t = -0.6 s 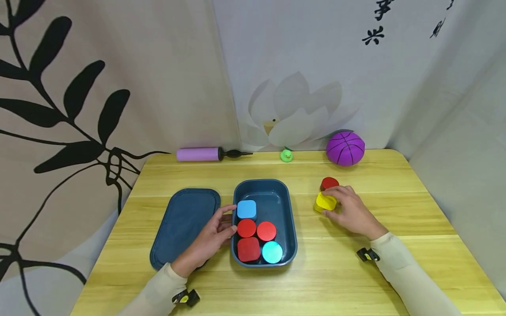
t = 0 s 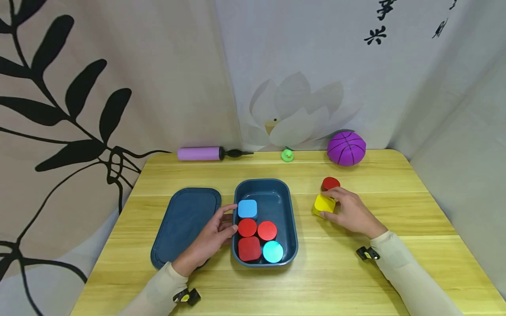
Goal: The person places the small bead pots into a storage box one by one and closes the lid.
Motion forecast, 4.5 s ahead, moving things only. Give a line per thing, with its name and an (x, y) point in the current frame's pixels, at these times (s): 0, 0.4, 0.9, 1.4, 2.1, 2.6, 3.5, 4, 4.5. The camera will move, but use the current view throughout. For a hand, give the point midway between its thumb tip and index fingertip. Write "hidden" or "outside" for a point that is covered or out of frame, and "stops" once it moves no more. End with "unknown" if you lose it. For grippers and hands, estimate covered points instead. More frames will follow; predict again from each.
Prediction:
yellow square bead pot: (324, 205) (319, 199) (307, 192) (283, 191) (266, 205) (266, 212) stops
right hand: (316, 203) (310, 199) (298, 193) (275, 191) (256, 207) (255, 213) (269, 188) (300, 175) (322, 174)

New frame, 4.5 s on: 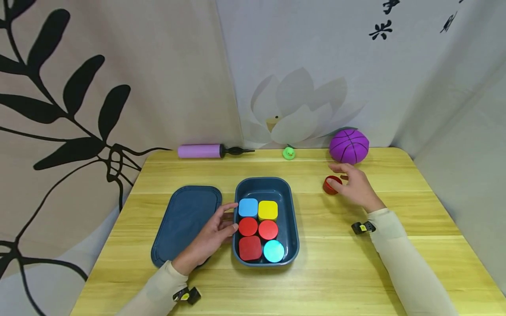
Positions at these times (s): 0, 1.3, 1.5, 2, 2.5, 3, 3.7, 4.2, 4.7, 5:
red round bead pot: (331, 185) (326, 181) (319, 179) (302, 173) (280, 173) (261, 182) (256, 189) stops
left hand: (233, 214) (232, 214) (233, 214) (233, 215) (233, 214) (233, 214) (233, 214) (233, 213) (234, 210) (221, 209)
right hand: (324, 173) (320, 179) (313, 176) (296, 171) (274, 173) (256, 183) (250, 192) (250, 192) (254, 193) (238, 199)

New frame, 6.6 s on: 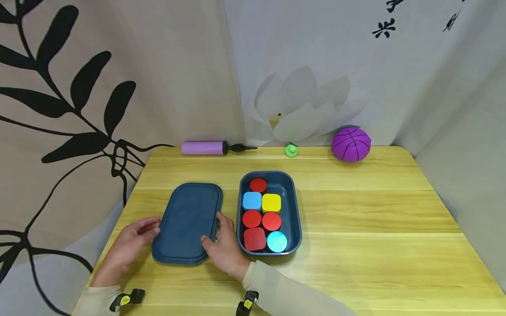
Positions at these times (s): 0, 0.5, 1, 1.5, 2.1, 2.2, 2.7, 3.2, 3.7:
dark blue box lid: (188, 222) (181, 220) (185, 210) (210, 207) (244, 190) (250, 182) (264, 165) (261, 172) (265, 194)
left hand: (155, 223) (150, 223) (152, 214) (175, 209) (209, 198) (214, 197) (228, 183) (220, 175) (228, 179)
right hand: (207, 222) (207, 217) (213, 206) (241, 185) (271, 167) (276, 162) (295, 158) (295, 170) (290, 181)

